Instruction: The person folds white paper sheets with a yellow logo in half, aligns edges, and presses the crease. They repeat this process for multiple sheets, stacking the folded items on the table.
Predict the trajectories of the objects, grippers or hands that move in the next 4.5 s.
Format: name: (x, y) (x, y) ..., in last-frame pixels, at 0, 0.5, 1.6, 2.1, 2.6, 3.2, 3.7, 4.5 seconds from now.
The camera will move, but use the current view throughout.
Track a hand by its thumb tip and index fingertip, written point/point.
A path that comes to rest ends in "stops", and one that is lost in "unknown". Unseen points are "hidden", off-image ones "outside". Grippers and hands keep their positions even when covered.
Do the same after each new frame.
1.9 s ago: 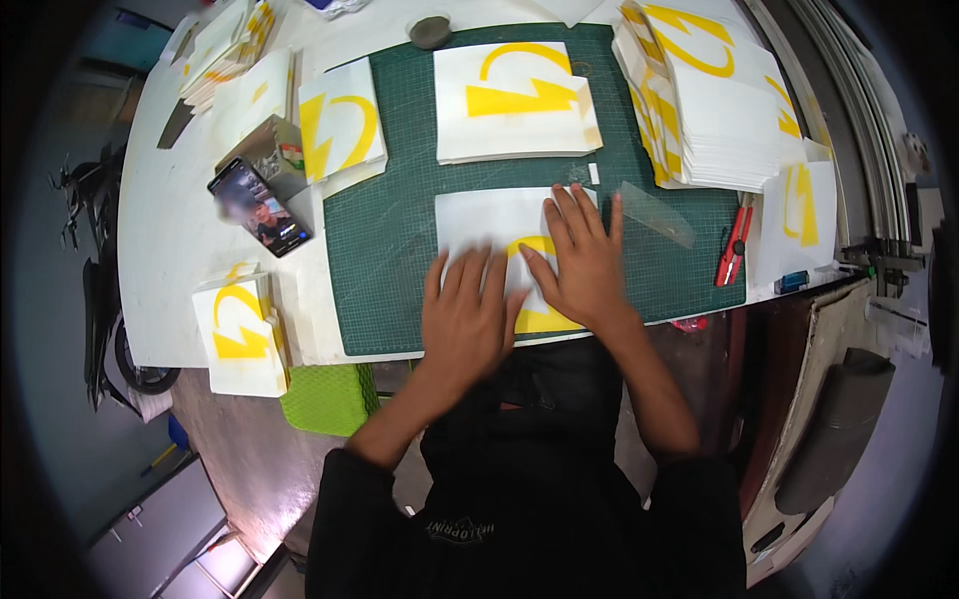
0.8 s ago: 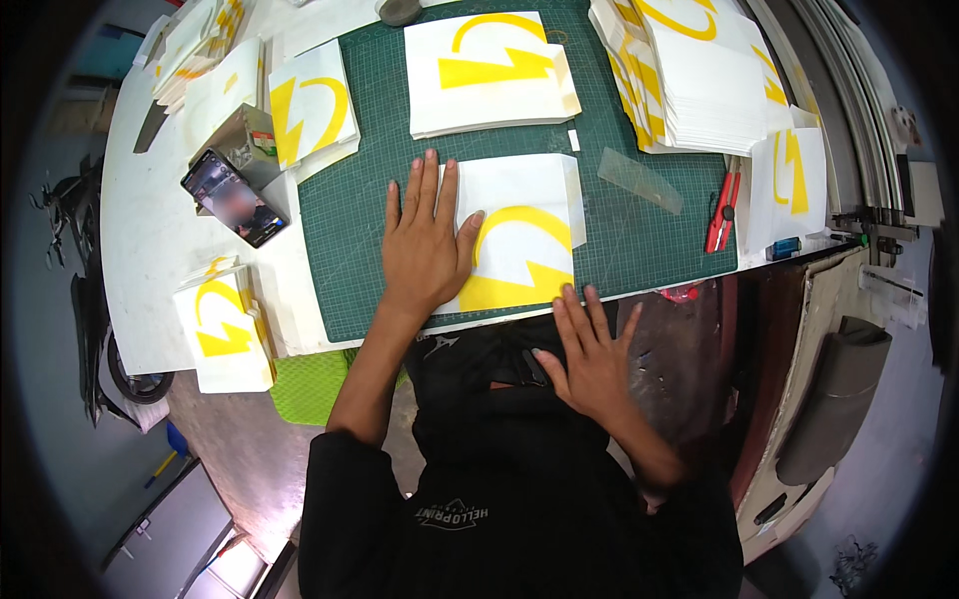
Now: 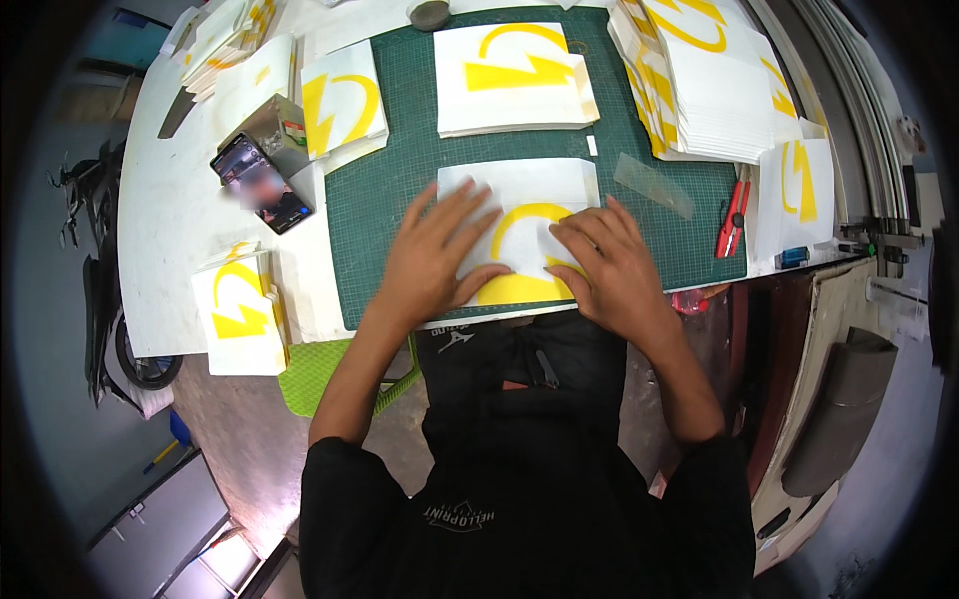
white paper bag sheet with yellow logo: (520, 232) (519, 230) (473, 199) (484, 205) (489, 221) stops
left hand: (496, 272)/(497, 205) (501, 256)/(489, 191) (467, 273)/(449, 240) (457, 257)/(430, 222) (467, 280)/(474, 254) (444, 292)/(469, 258) (440, 297)/(467, 260) (502, 316)/(469, 262)
right hand: (558, 269)/(557, 228) (548, 243)/(550, 192) (562, 244)/(604, 189) (548, 252)/(557, 210) (525, 274)/(514, 246) (546, 274)/(521, 251) (529, 294)/(521, 251) (528, 303)/(521, 253)

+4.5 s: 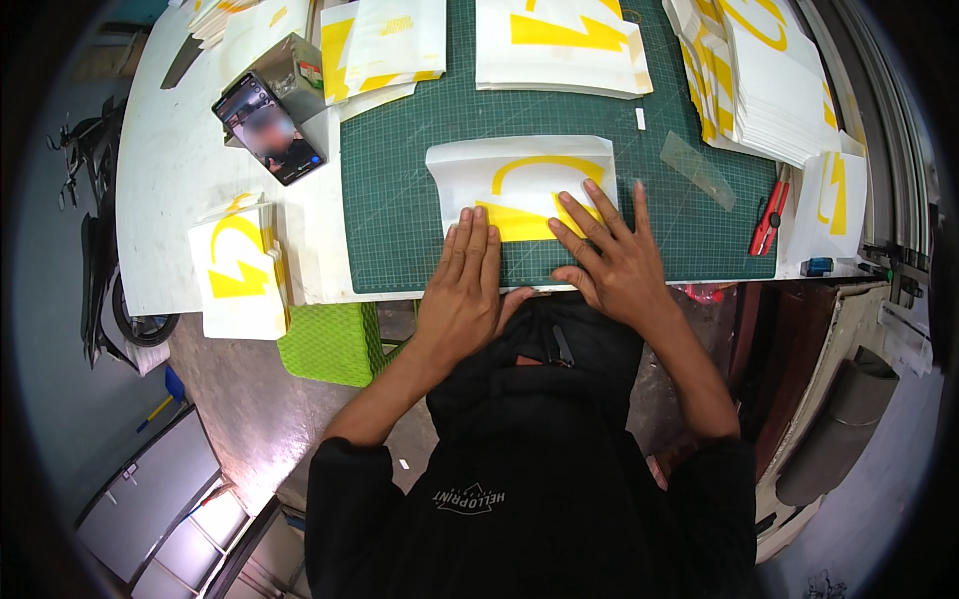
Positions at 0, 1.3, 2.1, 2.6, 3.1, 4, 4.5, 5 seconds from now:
left hand: (525, 288)/(495, 228) (562, 297)/(527, 225) stops
right hand: (554, 278)/(552, 224) (553, 283)/(567, 230) (496, 166)/(484, 136) (498, 221)/(499, 177) (537, 167)/(546, 135) (555, 189)/(572, 135) (563, 162)/(575, 143) (597, 177)/(596, 158)

